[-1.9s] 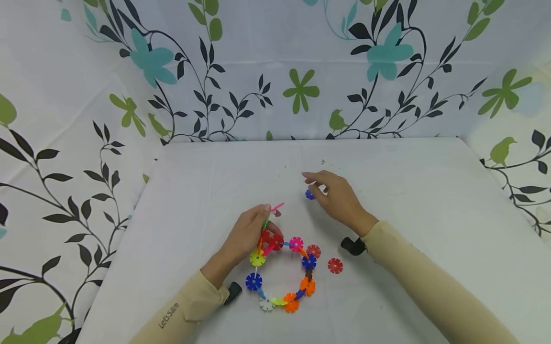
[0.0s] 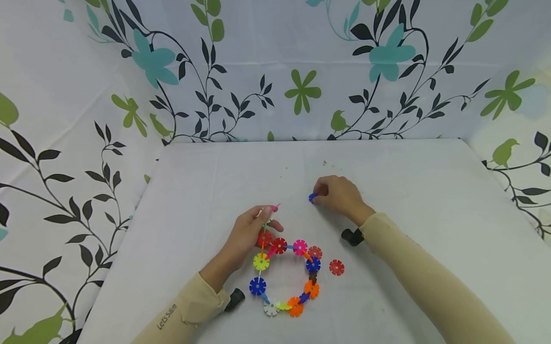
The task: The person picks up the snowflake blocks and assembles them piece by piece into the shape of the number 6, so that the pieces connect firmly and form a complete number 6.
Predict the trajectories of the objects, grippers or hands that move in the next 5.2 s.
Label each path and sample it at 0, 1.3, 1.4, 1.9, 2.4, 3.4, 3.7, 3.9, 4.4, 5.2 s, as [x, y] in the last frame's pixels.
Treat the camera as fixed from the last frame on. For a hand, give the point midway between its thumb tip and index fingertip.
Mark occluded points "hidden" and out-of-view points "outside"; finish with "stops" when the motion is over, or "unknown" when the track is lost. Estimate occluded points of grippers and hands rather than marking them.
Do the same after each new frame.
blue snowflake block: [313, 197] [288, 206] [289, 206] [287, 209] [285, 211] [275, 211] [276, 211] stops
white snowflake block: hidden hidden hidden hidden hidden [325, 194] [325, 194] [325, 194] [325, 192] [311, 203]
right hand: [309, 197] [285, 201] [285, 202] [283, 205] [281, 207] [322, 166] [324, 182] [323, 188] [321, 192] [305, 194]

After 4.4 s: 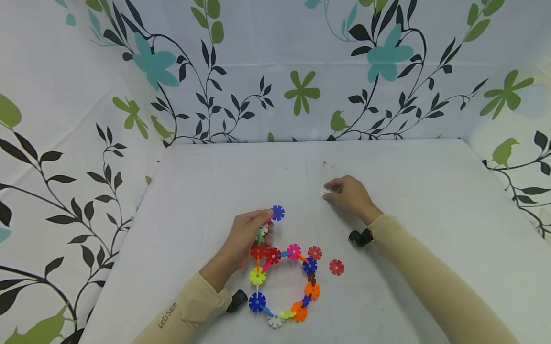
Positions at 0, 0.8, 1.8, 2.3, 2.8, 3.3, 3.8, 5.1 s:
multicolored snowflake block assembly: [282, 275] [284, 276] [283, 276] [284, 277] [286, 279] [287, 282] stops
blue snowflake block: [278, 212] [278, 213] [277, 213] [278, 214] [280, 216] [279, 220] [277, 223] [274, 226]
white snowflake block: [325, 192] [310, 203] [295, 212] [289, 214] [289, 215] [290, 221] [287, 223] [284, 225]
left hand: [270, 215] [271, 215] [270, 217] [272, 218] [274, 222] [275, 222] [272, 224] [272, 227]
right hand: [320, 192] [305, 194] [289, 213] [285, 217] [285, 218] [286, 220] [306, 231] [308, 248]

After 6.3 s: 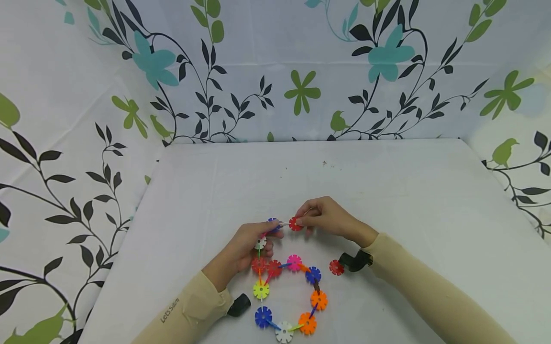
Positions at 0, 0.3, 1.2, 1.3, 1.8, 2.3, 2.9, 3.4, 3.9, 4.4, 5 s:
red snowflake block: [337, 268] [337, 268] [337, 268] [337, 268] [337, 268] [337, 268] [337, 268] [337, 268] [335, 264] [317, 232] [305, 216]
right hand: [292, 220] [291, 219] [291, 216] [292, 214] [300, 211] [316, 229] [331, 261] [332, 265] [332, 263] [314, 232] [305, 218]

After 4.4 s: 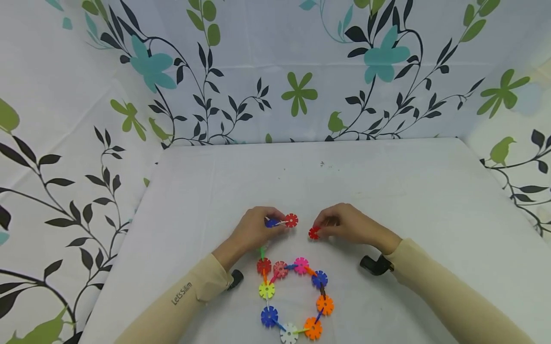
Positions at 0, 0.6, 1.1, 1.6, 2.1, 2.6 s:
red snowflake block: [314, 232] [303, 216] [301, 215] [302, 218] [303, 220] [305, 224]
left hand: [283, 226] [282, 224] [283, 224] [286, 225] [287, 225] [270, 227]
right hand: [311, 232] [303, 218] [300, 218] [301, 220] [301, 223] [302, 225]

